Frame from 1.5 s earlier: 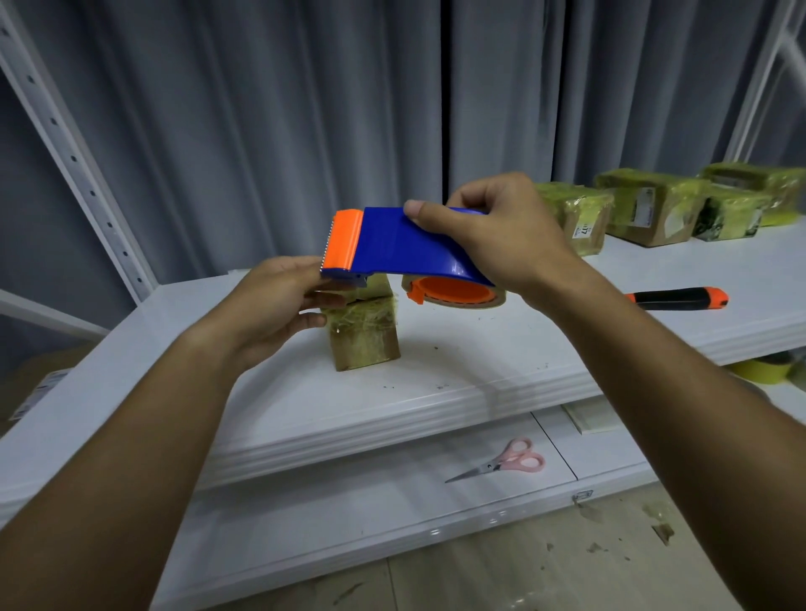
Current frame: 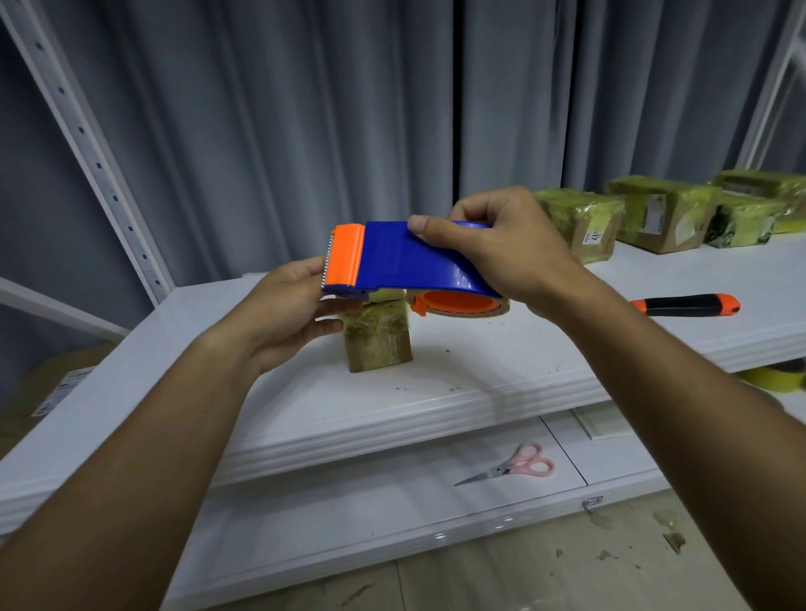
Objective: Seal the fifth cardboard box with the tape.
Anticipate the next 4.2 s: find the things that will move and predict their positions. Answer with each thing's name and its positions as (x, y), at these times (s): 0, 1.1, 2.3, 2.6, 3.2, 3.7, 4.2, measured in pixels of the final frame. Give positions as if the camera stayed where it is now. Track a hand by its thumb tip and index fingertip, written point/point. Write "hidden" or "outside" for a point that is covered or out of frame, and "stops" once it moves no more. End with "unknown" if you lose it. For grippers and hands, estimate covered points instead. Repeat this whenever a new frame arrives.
blue and orange tape dispenser: (416, 265) (435, 265) (481, 274) (479, 277) (476, 288) (476, 288) (457, 295)
small yellow-taped cardboard box: (377, 333) (377, 333) (377, 333) (377, 333) (377, 333) (375, 314) (380, 317)
left hand: (351, 264)/(371, 265) (338, 263)/(350, 272) (339, 289)/(333, 312) (340, 293)/(330, 320) (346, 303)/(358, 291) (361, 316)/(363, 294) (338, 310)/(352, 301)
right hand: (413, 212)/(438, 240) (427, 215)/(449, 241) (464, 230)/(490, 251) (465, 233)/(488, 253) (459, 246)/(484, 268) (465, 248)/(486, 272) (450, 255)/(477, 282)

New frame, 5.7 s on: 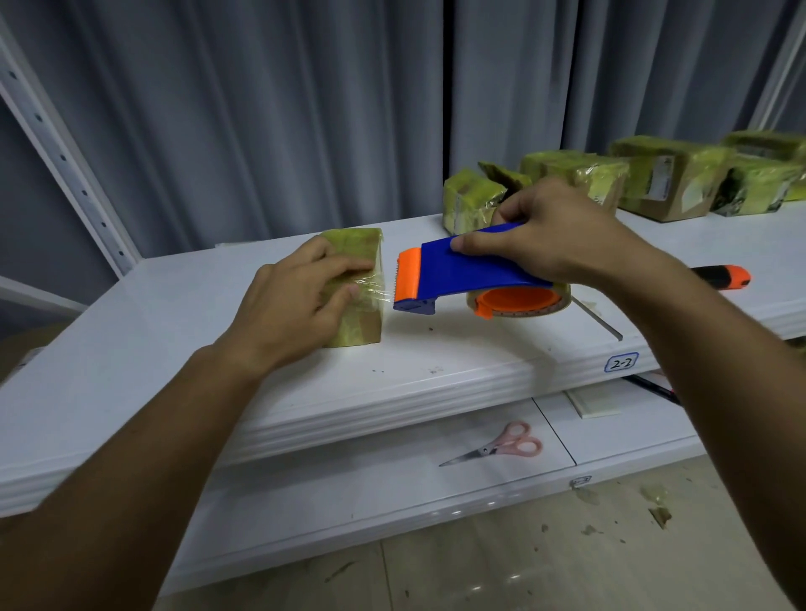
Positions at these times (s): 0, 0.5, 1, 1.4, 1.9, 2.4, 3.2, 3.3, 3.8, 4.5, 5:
blue and orange tape dispenser: (476, 272) (409, 279) (433, 319) (411, 282) (414, 279) (411, 276) (423, 255) (422, 255) (433, 256) (443, 255) (564, 224)
small yellow-taped cardboard box: (355, 287) (350, 287) (359, 284) (359, 288) (362, 285) (352, 287) (341, 289) (341, 288) (357, 292) (368, 262) (486, 198)
left hand: (354, 280)/(367, 258) (363, 277)/(369, 261) (369, 278)/(373, 264) (368, 278)/(369, 272) (380, 288)/(361, 265) (365, 292)/(353, 251) (314, 301)/(336, 258) (303, 306)/(336, 262) (338, 279)/(347, 262) (396, 270)/(344, 244) (516, 236)/(469, 187)
right hand: (448, 233)/(494, 256) (410, 238)/(442, 227) (429, 260)/(443, 254) (415, 247)/(441, 250) (405, 242)/(441, 241) (404, 237)/(439, 236) (409, 210)/(453, 195) (411, 210)/(451, 195) (425, 211)/(467, 204) (442, 209)/(481, 209) (573, 177)/(634, 196)

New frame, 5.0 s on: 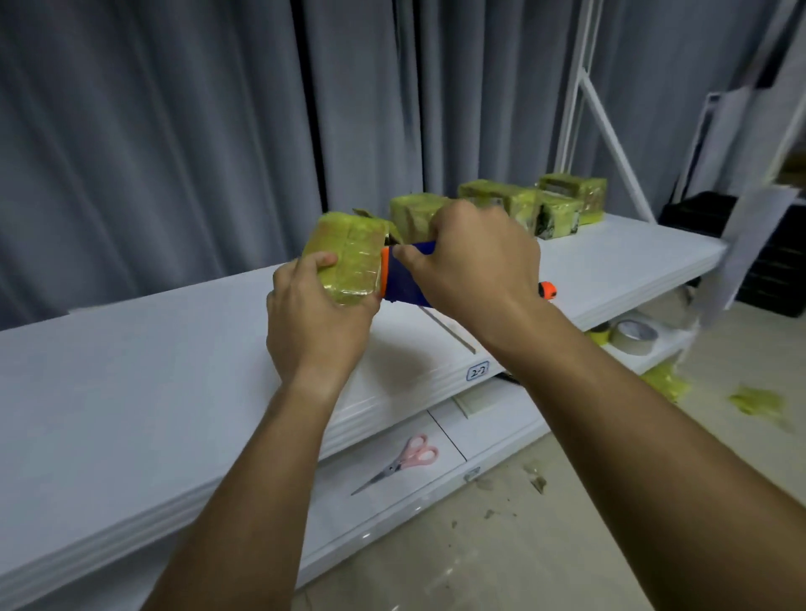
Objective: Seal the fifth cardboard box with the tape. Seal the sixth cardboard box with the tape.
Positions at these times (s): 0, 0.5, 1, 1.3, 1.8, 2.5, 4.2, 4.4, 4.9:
blue and orange tape dispenser: (405, 278) (533, 221) outside outside hidden hidden (689, 138) (689, 133) (655, 113)
small yellow-taped cardboard box: (348, 257) (469, 199) (666, 85) outside outside outside (606, 214) (615, 207) (616, 215)
left hand: (376, 286)/(332, 249) (503, 218)/(467, 182) (769, 22)/(702, 5) outside unknown
right hand: (408, 242)/(447, 257) (532, 182)/(574, 199) outside outside unknown

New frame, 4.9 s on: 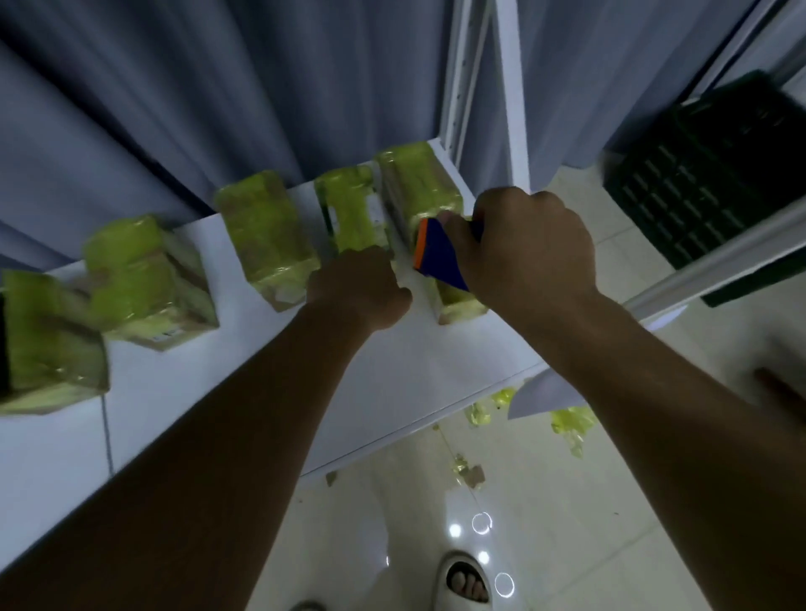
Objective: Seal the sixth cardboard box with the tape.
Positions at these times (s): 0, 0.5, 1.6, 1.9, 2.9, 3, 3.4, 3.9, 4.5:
blue and orange tape dispenser: (438, 254) (167, 338) outside outside outside outside outside outside outside
yellow-taped cardboard box with flaps: (48, 346) (48, 346) (26, 335) (40, 336) (25, 378) (22, 404) outside outside outside
left hand: (406, 283)/(382, 264) (170, 355)/(157, 330) (4, 372)/outside (6, 382)/outside (9, 456)/outside outside outside outside outside
right hand: (446, 206)/(479, 227) (148, 285)/(217, 311) outside outside outside outside outside outside outside

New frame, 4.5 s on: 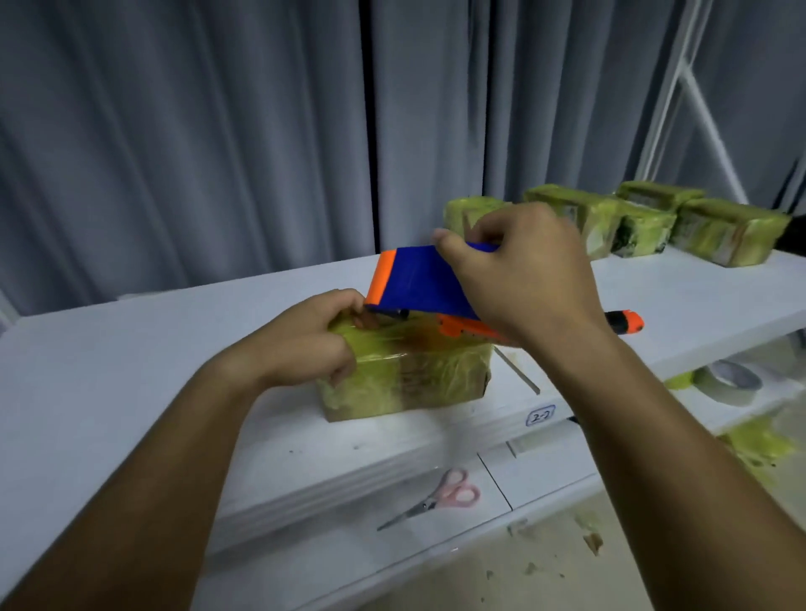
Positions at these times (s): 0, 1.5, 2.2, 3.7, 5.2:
blue and orange tape dispenser: (428, 287) (447, 300) (438, 289) (443, 261) (443, 276)
left hand: (343, 371)/(378, 328) (362, 333)/(375, 321) (347, 296)/(377, 302) (330, 270)/(355, 275) (324, 291)/(351, 292)
right hand: (438, 221)/(469, 270) (455, 220)/(469, 268) (458, 215)/(460, 260) (481, 175)/(477, 225) (440, 205)/(454, 249)

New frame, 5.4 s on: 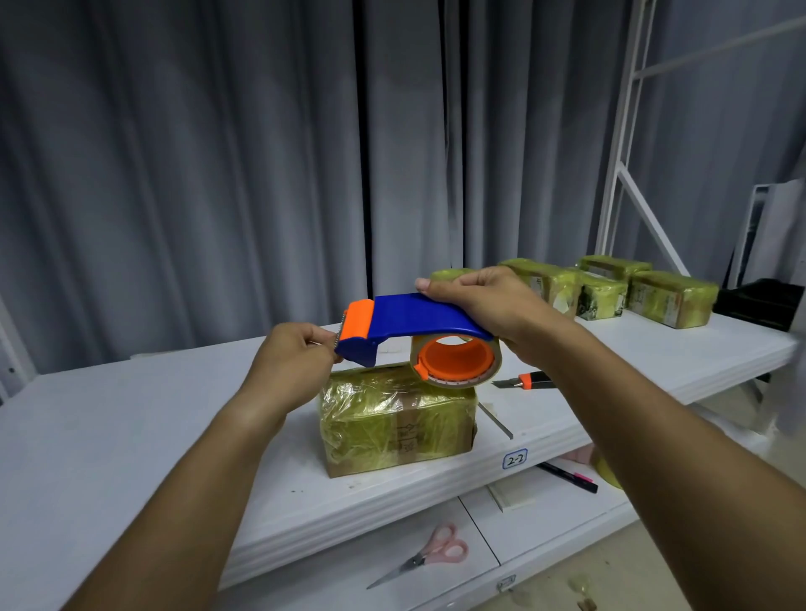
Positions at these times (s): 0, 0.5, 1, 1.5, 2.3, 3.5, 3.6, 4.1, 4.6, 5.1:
blue and orange tape dispenser: (422, 331) (426, 332) (432, 335) (459, 328) (456, 338) (444, 346) stops
left hand: (330, 346)/(348, 345) (325, 348)/(347, 349) (327, 340)/(338, 353) (330, 342)/(326, 357) (327, 346)/(325, 359) (329, 378)/(312, 397) (328, 376)/(319, 396) (325, 379)/(341, 381) (381, 397)/(378, 388) (381, 421)/(374, 379)
right hand: (416, 278)/(429, 308) (420, 281)/(433, 310) (427, 281)/(440, 310) (451, 275)/(463, 301) (449, 286)/(464, 309) (427, 297)/(458, 317) (426, 298)/(459, 317) (423, 300)/(458, 317) stops

